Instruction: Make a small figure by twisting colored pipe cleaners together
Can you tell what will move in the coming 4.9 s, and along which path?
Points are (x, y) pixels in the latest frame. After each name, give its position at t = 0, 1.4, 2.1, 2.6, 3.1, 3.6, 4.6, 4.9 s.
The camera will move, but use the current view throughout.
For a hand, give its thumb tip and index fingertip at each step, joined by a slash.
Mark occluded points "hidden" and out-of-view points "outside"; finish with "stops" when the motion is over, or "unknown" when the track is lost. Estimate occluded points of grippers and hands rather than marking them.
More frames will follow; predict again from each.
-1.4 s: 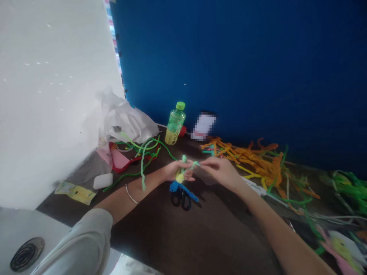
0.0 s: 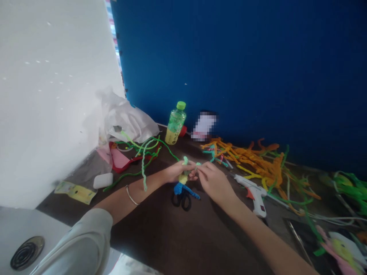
right hand: (199, 170)/(193, 170) (202, 164)/(199, 167) (196, 170)/(198, 174) (192, 167)/(193, 168) (199, 163)/(198, 166) (194, 163)/(193, 164) (199, 166)/(197, 170) (197, 164)/(195, 168)

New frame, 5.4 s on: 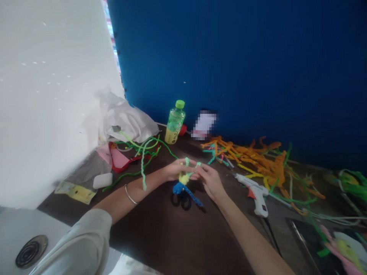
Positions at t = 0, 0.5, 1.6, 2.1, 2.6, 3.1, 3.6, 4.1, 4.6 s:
blue, yellow and mint pipe cleaner figure: (184, 179) (193, 169) (205, 167) (196, 160) (195, 163) (197, 164) (203, 161) (195, 164) (196, 169)
left hand: (195, 169)/(196, 164) (180, 151)/(189, 150) (195, 164)/(196, 162) (195, 166)/(194, 161) (193, 160)/(193, 154) (186, 153)/(190, 151) (195, 165)/(197, 157) (197, 168)/(195, 165) (198, 173)/(198, 171)
right hand: (197, 165)/(194, 166) (206, 169)/(209, 165) (211, 167)/(214, 165) (203, 171)/(205, 165) (203, 171)/(203, 169) (210, 168)/(211, 167) (214, 167)/(214, 167) (212, 169)/(213, 167) (207, 170)/(205, 172)

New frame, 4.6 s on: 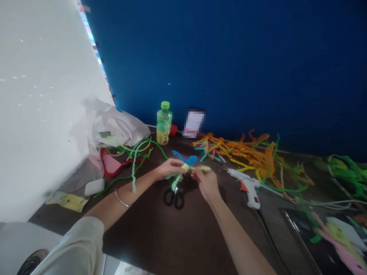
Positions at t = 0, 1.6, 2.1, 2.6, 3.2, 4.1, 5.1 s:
blue, yellow and mint pipe cleaner figure: (185, 167) (179, 160) stops
mint green pipe cleaner: (135, 157) (135, 157) (133, 157) (189, 135) (207, 183) (208, 184) (118, 158)
left hand: (187, 171)/(188, 168) (184, 161)/(184, 161) (172, 161)/(180, 150) (171, 154)/(180, 152) (175, 154)/(177, 153) (180, 157)/(178, 156) unknown

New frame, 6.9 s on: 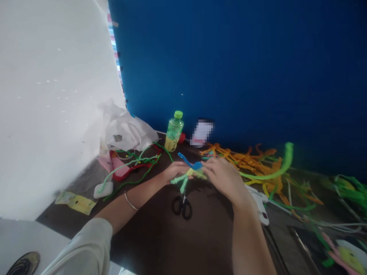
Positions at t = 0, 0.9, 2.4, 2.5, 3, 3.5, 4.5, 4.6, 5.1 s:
lime green pipe cleaner: (252, 177) (226, 201) (218, 188) (218, 188) (214, 199) (215, 202) (225, 211) (220, 223) (190, 166)
left hand: (191, 168)/(193, 167) (187, 163)/(187, 162) (188, 171)/(191, 168) (189, 172)/(192, 169) (191, 170)/(192, 168) (192, 171)/(188, 170) (193, 172)/(192, 167) stops
right hand: (204, 166)/(201, 165) (196, 164)/(195, 165) (194, 173)/(194, 171) (195, 175)/(193, 170) (195, 176)/(189, 172) (196, 177)/(191, 173) (198, 172)/(197, 175) (196, 170)/(194, 173) (191, 166)/(189, 168)

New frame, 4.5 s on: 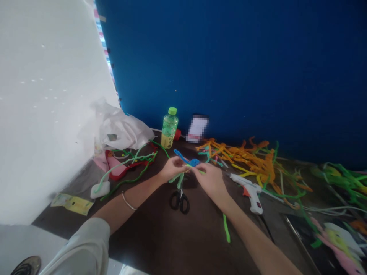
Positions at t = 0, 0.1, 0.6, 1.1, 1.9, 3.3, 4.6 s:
lime green pipe cleaner: (221, 203) (216, 214) (186, 161) (220, 188) (226, 201) (230, 206) (237, 210)
left hand: (189, 168)/(187, 162) (189, 168)/(187, 161) (188, 166)/(187, 162) (186, 160)/(189, 163) (189, 168)/(186, 171) (191, 174)/(186, 167) (192, 172)/(189, 173)
right hand: (193, 167)/(193, 170) (191, 165)/(190, 168) (187, 162)/(185, 164) (195, 158)/(194, 162) (200, 171)/(199, 173) (191, 176)/(192, 170) (201, 181)/(194, 174)

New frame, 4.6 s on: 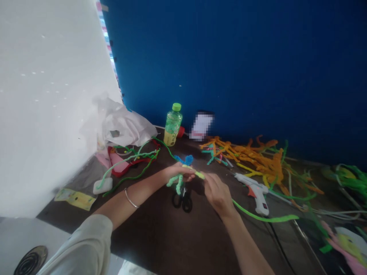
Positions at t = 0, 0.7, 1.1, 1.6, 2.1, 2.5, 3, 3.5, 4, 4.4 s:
lime green pipe cleaner: (244, 211) (238, 211) (240, 224) (240, 226) (241, 236) (240, 203) (245, 195) (235, 188) (226, 193) (202, 173)
left hand: (196, 171)/(193, 171) (197, 176)/(197, 172) (198, 177)/(198, 171) (201, 173)/(195, 171) (197, 173)/(196, 173) (196, 173)/(196, 170) (198, 183)/(196, 180) (198, 186)/(195, 179) (200, 174)/(195, 169) (198, 173)/(194, 170)
right hand: (205, 180)/(199, 172) (205, 181)/(201, 180) (203, 176)/(202, 181) (202, 175)/(201, 180) (200, 175)/(197, 178) (207, 180)/(202, 174) (204, 181)/(202, 182) (201, 180)/(202, 182) (198, 179)/(195, 178) (199, 180)/(196, 178)

